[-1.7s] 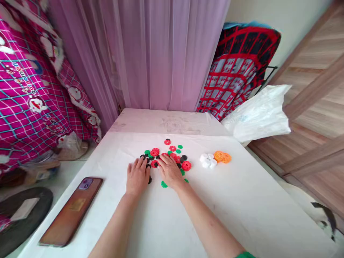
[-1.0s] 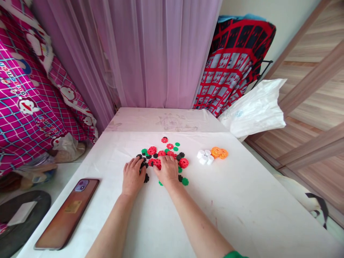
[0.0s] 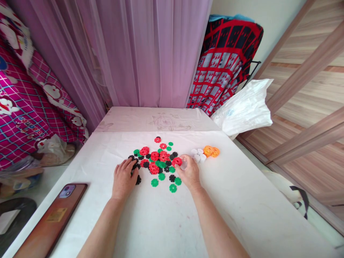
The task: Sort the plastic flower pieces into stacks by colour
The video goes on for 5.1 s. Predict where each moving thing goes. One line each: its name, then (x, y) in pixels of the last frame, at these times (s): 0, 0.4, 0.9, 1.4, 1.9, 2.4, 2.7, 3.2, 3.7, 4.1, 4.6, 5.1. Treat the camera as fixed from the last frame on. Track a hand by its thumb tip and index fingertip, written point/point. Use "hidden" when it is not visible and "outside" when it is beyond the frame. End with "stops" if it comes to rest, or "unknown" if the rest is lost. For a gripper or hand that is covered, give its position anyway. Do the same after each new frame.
red flower piece: (154, 168) (154, 168) (154, 168) (154, 168) (154, 168) (180, 161) (177, 161) (177, 162) (177, 162) (177, 162) (177, 162) hidden
red flower piece: hidden hidden hidden hidden hidden (154, 170) (154, 170) (154, 170) (154, 170) (154, 170) (182, 158) (177, 160)
right hand: (178, 164)/(180, 158) (178, 164)/(180, 158) (166, 168)/(159, 162) (161, 171)/(158, 172) (152, 171)/(151, 166) (180, 162)/(180, 158) (176, 162)/(176, 159) (176, 163)/(176, 159) (157, 170)/(157, 168) (154, 173)/(153, 166) (181, 159)/(182, 158) (177, 161)/(178, 158)

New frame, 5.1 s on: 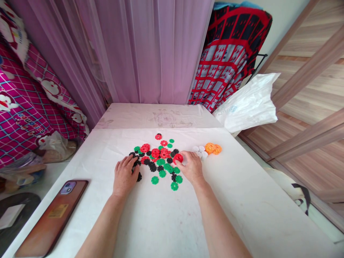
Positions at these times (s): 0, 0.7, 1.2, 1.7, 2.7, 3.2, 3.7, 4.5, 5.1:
red flower piece: (155, 153) (155, 153) (155, 153) (155, 152) (182, 156) (178, 158) (179, 158) (178, 159) hidden
red flower piece: (164, 153) (164, 153) (164, 153) (164, 153) (164, 153) (164, 153) (164, 153) (183, 151) (178, 158)
right hand: (178, 159)/(179, 155) (174, 163)/(181, 152) (163, 164)/(162, 157) (152, 163)/(149, 160) (182, 159)/(184, 152) (178, 160)/(180, 152) (177, 159)/(176, 152) (181, 154)/(181, 150) (179, 160)/(180, 153)

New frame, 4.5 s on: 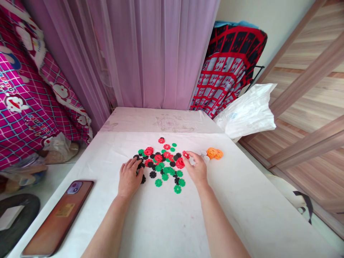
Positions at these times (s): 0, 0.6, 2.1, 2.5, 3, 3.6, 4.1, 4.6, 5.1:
stack of red flower pieces: (181, 163) (181, 163) (181, 163) (184, 162) (183, 162) (184, 162) (184, 162) (185, 160) (190, 156)
red flower piece: (186, 154) (181, 161) (182, 162) hidden hidden hidden hidden hidden hidden
right hand: (184, 157)/(184, 153) (182, 164)/(183, 156) (179, 166)/(184, 155) (182, 166)/(186, 155) (181, 165)/(184, 155) (182, 164)/(187, 155) (183, 175)/(178, 171) (182, 170)/(179, 166) (188, 165)/(185, 162)

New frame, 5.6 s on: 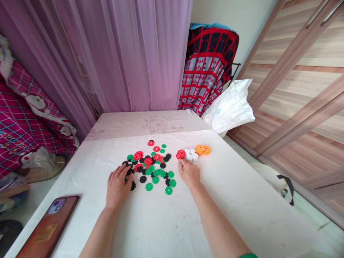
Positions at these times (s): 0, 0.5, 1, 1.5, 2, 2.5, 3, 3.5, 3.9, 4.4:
red flower piece: hidden hidden hidden hidden (156, 158) (160, 163) (156, 167) (154, 166) (162, 161) (154, 161)
pile of green and black flower pieces: (151, 171) (151, 171) (145, 172) (148, 173) (147, 171) (144, 174) stops
left hand: (130, 173)/(130, 167) (132, 172)/(131, 166) (135, 173)/(133, 166) (151, 183)/(154, 174) (142, 177)/(144, 172) (125, 174)/(127, 170) (131, 174)/(131, 168) (130, 174)/(130, 168) stops
right hand: (180, 162)/(178, 161) (168, 170)/(169, 161) (150, 173)/(149, 161) (162, 164)/(158, 159) (162, 163)/(156, 160) (162, 165)/(159, 161) (158, 167)/(157, 159) (155, 169)/(155, 164) (161, 164)/(160, 158) (154, 166)/(153, 160)

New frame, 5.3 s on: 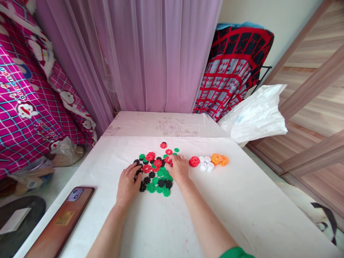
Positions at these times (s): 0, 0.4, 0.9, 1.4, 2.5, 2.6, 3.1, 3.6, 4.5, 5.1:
red flower piece: (169, 161) (175, 163) (175, 165) (175, 165) (174, 167) (174, 167) hidden hidden hidden hidden
red flower piece: (163, 145) (163, 145) (163, 145) (163, 145) (164, 145) (169, 149) (176, 165) (176, 165) (175, 166) hidden
red flower piece: (169, 152) (169, 152) (169, 152) (169, 152) (169, 152) (169, 152) (169, 152) (169, 152) (169, 151) (176, 164)
right hand: (169, 163)/(169, 161) (175, 165)/(174, 161) (176, 168)/(175, 162) (176, 168)/(174, 162) (164, 147)/(165, 145) (167, 150)/(167, 148) (176, 168)/(175, 159) (175, 168)/(175, 159) (169, 153)/(168, 148) (176, 167)/(177, 156)

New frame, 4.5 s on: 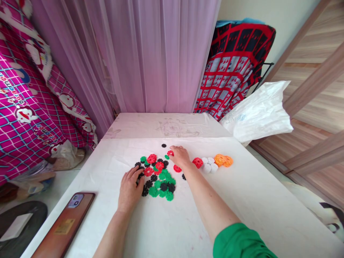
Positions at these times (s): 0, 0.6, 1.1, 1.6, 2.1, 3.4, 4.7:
red flower piece: (170, 153) (179, 167) (179, 167) (179, 168) (179, 168) (179, 168) hidden
red flower piece: (160, 166) (160, 166) (160, 166) (160, 166) (158, 165) (182, 166) (180, 167)
right hand: (171, 155)/(169, 150) (179, 169)/(179, 158) (179, 170)/(178, 159) (171, 166)/(168, 163) (156, 169)/(158, 164) (182, 169)/(184, 165) (157, 172)/(159, 169)

